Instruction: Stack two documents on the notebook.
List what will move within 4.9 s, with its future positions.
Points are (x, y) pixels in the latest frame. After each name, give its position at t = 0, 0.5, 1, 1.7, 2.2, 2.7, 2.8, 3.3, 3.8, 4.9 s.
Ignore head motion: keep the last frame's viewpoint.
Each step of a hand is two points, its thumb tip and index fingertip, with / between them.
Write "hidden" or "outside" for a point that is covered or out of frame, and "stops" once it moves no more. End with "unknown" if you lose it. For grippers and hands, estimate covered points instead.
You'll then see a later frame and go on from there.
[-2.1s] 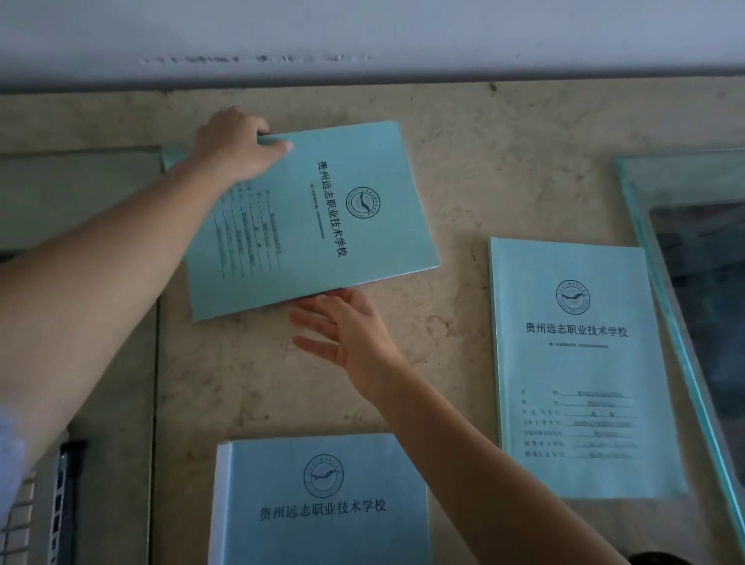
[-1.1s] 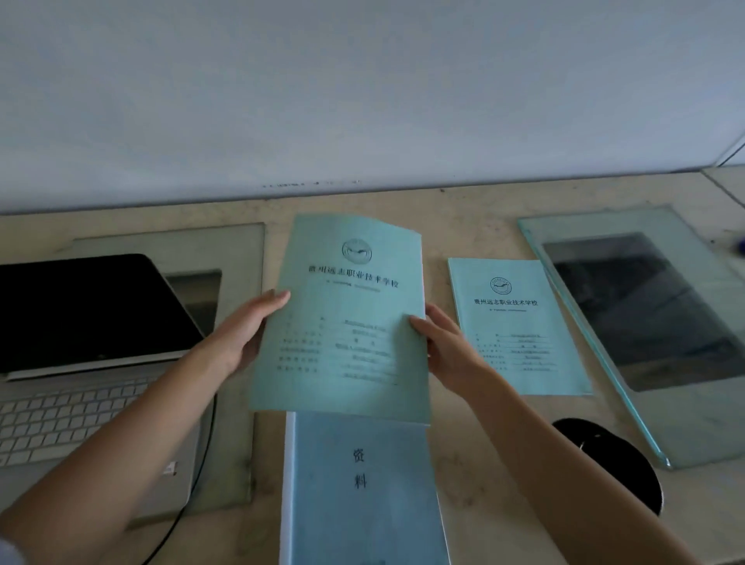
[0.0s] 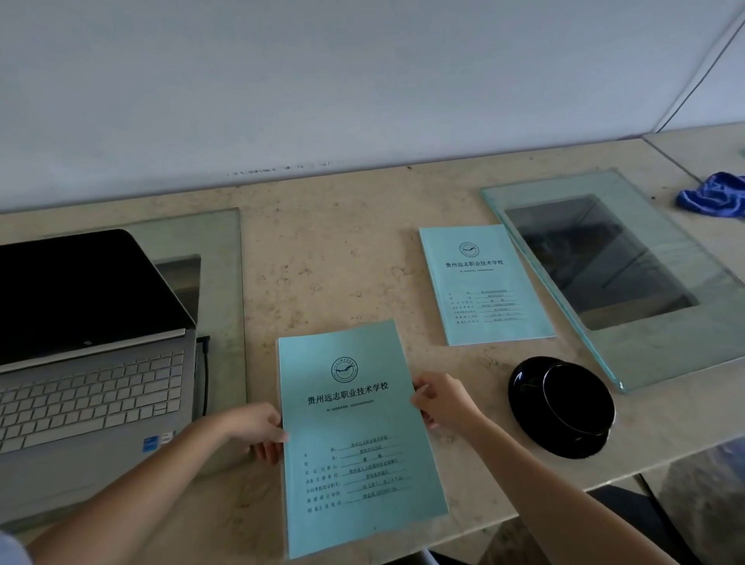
light teal document booklet: (482, 282) (482, 282) (482, 282) (467, 287) (422, 289) (350, 416) (344, 426) (349, 428) (356, 429) (358, 411)
left hand: (288, 434)/(282, 451) (288, 422)/(277, 430) (414, 294)/(398, 277) (454, 278)/(439, 281) (411, 280)/(410, 280) (300, 430)/(303, 428) (292, 441)/(296, 442) (291, 446)/(290, 443) (299, 443)/(299, 441) (319, 378)/(307, 351)
right hand: (420, 395)/(410, 401) (416, 402)/(413, 392) (510, 286)/(513, 280) (503, 286)/(508, 279) (466, 281)/(449, 293) (409, 386)/(402, 376) (404, 395)/(398, 384) (408, 398)/(403, 389) (410, 397)/(412, 387) (412, 398)/(403, 396)

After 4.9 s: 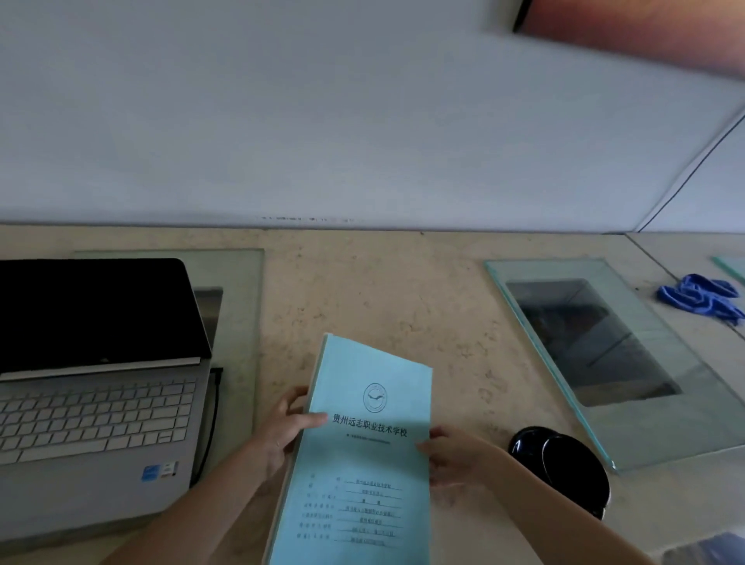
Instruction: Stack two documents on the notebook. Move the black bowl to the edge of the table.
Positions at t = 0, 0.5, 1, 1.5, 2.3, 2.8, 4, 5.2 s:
light teal document booklet: (361, 460) (372, 353) (359, 347) (358, 335) (325, 312) (308, 274) (310, 249) (310, 249)
blue notebook with white spine: hidden (386, 262) (368, 268) (366, 246) hidden hidden hidden hidden
left hand: (330, 421)/(320, 392) (317, 341)/(317, 310) (303, 342)/(307, 317) (302, 332)/(304, 316) (280, 281)/(276, 287) (269, 244)/(271, 250) (317, 251)/(309, 255) (564, 447)/(540, 410)
right hand: (414, 453)/(405, 450) (428, 357)/(422, 342) (415, 351)/(412, 336) (418, 335)/(411, 325) (366, 280)/(364, 279) (345, 248)/(342, 250) (348, 241)/(358, 251) (599, 460)/(610, 457)

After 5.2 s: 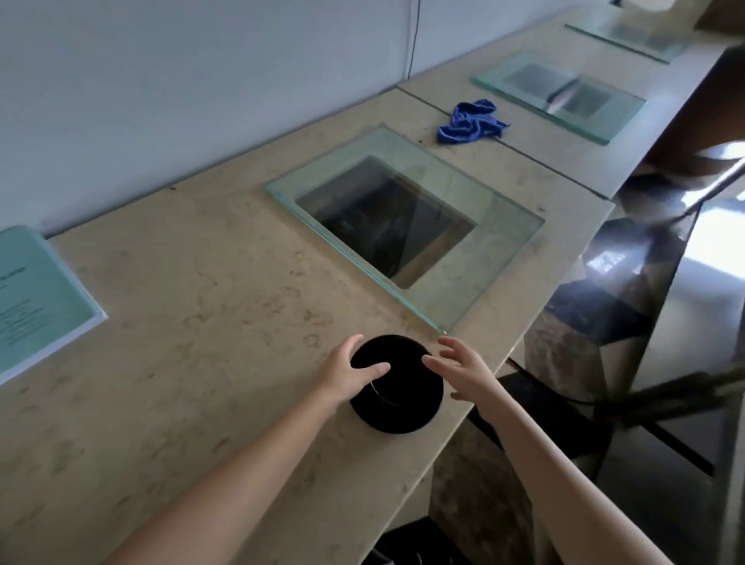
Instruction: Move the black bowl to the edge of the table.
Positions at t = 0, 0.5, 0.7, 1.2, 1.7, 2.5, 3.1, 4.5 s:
black bowl with saucer: (396, 383) (396, 390) (369, 401) outside outside hidden outside outside
left hand: (389, 362)/(363, 333) (379, 379)/(361, 350) (349, 391)/(331, 362) (93, 562)/(83, 535) unknown
right hand: (421, 353)/(435, 336) (417, 376)/(417, 367) (390, 380)/(392, 369) (169, 503)/(176, 480) outside unknown

